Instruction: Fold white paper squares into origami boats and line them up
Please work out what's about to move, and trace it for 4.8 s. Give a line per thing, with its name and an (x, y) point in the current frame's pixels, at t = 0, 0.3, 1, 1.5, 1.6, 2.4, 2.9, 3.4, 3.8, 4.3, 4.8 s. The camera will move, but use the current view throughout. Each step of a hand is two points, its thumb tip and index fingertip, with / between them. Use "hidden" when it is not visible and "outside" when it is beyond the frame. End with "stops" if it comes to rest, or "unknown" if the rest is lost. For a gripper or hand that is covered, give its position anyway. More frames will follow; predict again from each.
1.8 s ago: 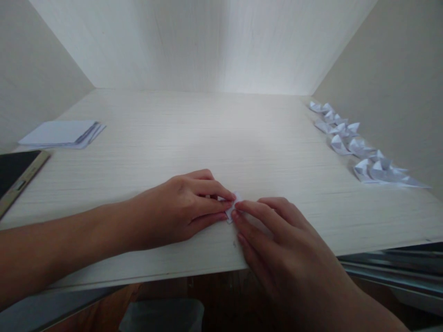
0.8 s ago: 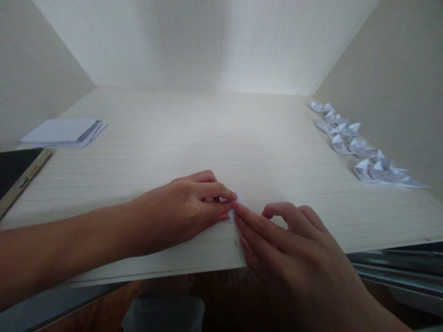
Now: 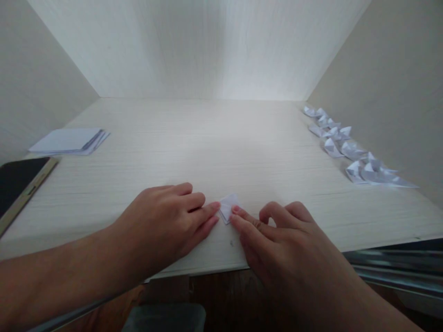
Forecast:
white origami paper boat: (228, 207) (228, 207) (233, 206) (225, 212) (225, 213) (240, 208) (238, 208) (238, 207) stops
left hand: (214, 216)/(213, 213) (222, 224)/(222, 215) (228, 208)/(228, 204) (229, 222)/(226, 210) (229, 223)/(225, 213) (239, 221)/(252, 203) (236, 213)/(246, 204) (238, 216)/(252, 208) (238, 217)/(248, 210) (240, 213)/(248, 208) (239, 209)/(250, 209)
right hand: (242, 243)/(231, 217) (245, 237)/(234, 218) (244, 215)/(242, 192) (238, 216)/(233, 210) (237, 218)/(232, 213) (246, 218)/(242, 206) (246, 216)/(240, 207) (249, 209)/(240, 209) (248, 210)/(237, 214) (244, 210)/(233, 215) (243, 212)/(232, 213)

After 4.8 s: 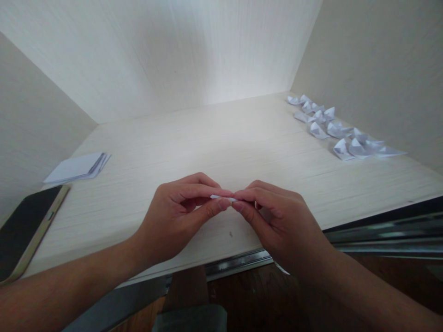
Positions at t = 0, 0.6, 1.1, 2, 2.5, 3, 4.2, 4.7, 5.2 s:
white origami paper boat: (225, 198) (227, 204) (228, 207) (228, 213) (224, 196) (206, 174) (204, 180) (207, 181) (212, 168)
left hand: (228, 201)/(237, 199) (229, 204)/(236, 209) (232, 214)/(236, 213) (229, 217)/(230, 220) (212, 182)/(221, 178) (211, 191)/(216, 181) (210, 190)/(213, 169) (207, 176)/(210, 177) (206, 173)/(207, 164)
right hand: (232, 203)/(223, 205) (234, 207)/(229, 220) (240, 209)/(236, 223) (235, 215)/(233, 228) (227, 199)/(235, 216) (205, 181)/(216, 181) (203, 180)/(209, 173) (209, 177)/(215, 172) (215, 163)/(222, 162)

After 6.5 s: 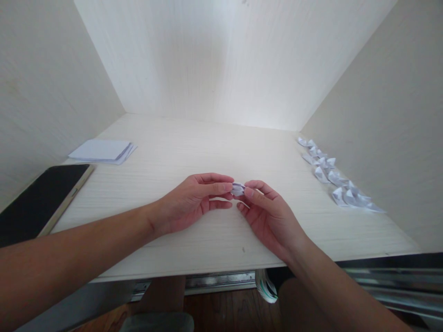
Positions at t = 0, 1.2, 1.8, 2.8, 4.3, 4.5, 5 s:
white origami paper boat: (238, 190) (239, 196) (239, 204) (240, 205) (227, 198) (227, 197) (232, 199)
left hand: (235, 186)/(237, 182) (237, 199)/(239, 189) (241, 204)/(238, 200) (241, 205)/(242, 198) (234, 193)/(232, 188) (233, 189)/(231, 185) (234, 196)/(231, 183)
right hand: (246, 187)/(248, 185) (243, 197)/(244, 186) (239, 200)/(238, 198) (237, 203)/(238, 198) (223, 193)/(227, 195) (225, 190)/(227, 193) (233, 192)/(230, 192)

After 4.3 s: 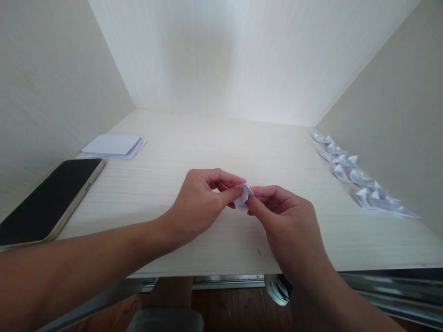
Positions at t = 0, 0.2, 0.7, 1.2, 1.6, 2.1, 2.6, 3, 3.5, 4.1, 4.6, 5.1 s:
white origami paper boat: (243, 196) (243, 195) (248, 198) (246, 196) (254, 185) (257, 193) (259, 216) (259, 215) (262, 210) (261, 202) stops
left hand: (251, 191)/(248, 186) (249, 187)/(246, 183) (250, 195)/(246, 181) (248, 192)/(248, 188) (253, 203)/(251, 195) (250, 201)/(254, 204) (250, 221)/(248, 222) (250, 216)/(250, 221) (254, 213)/(251, 216) (253, 206)/(254, 210) stops
right hand: (239, 191)/(243, 194) (241, 189)/(242, 191) (249, 191)/(245, 191) (246, 190)/(246, 192) (254, 182)/(263, 190) (258, 195)/(262, 185) (265, 222)/(269, 227) (266, 220)/(268, 225) (267, 217)/(269, 221) (266, 206)/(256, 210) (263, 209)/(261, 214) (265, 212)/(266, 217)

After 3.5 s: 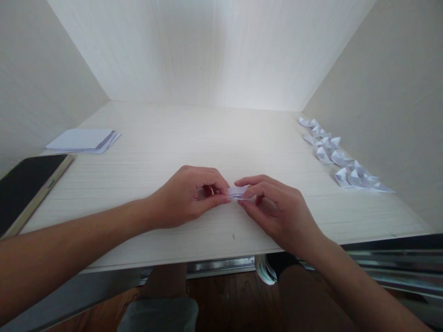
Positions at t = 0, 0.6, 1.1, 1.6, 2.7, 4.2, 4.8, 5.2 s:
white origami paper boat: (237, 194) (237, 186) (232, 186) (234, 188) (234, 194) (228, 209) (227, 208) (230, 197)
left hand: (229, 198)/(227, 201) (228, 191)/(230, 195) (225, 188)/(225, 193) (225, 190)/(227, 194) (230, 198)/(237, 197) (219, 214)/(223, 212) (223, 223)/(228, 215) (233, 208)/(232, 199)
right hand: (242, 201)/(243, 204) (242, 190)/(232, 195) (239, 193)/(237, 198) (240, 196)/(241, 201) (241, 197)/(236, 196) (236, 214)/(233, 216) (226, 212)/(229, 216) (234, 200)/(231, 202)

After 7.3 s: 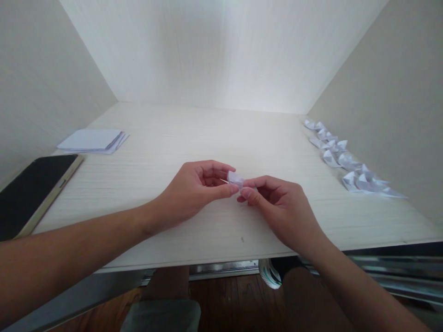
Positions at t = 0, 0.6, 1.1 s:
white origami paper boat: (237, 182) (283, 164) (316, 126)
left hand: (240, 188)/(237, 174) (242, 180)/(236, 178) (245, 186)/(243, 190)
right hand: (238, 189)/(239, 190) (289, 170)/(286, 173) (317, 128)/(320, 124)

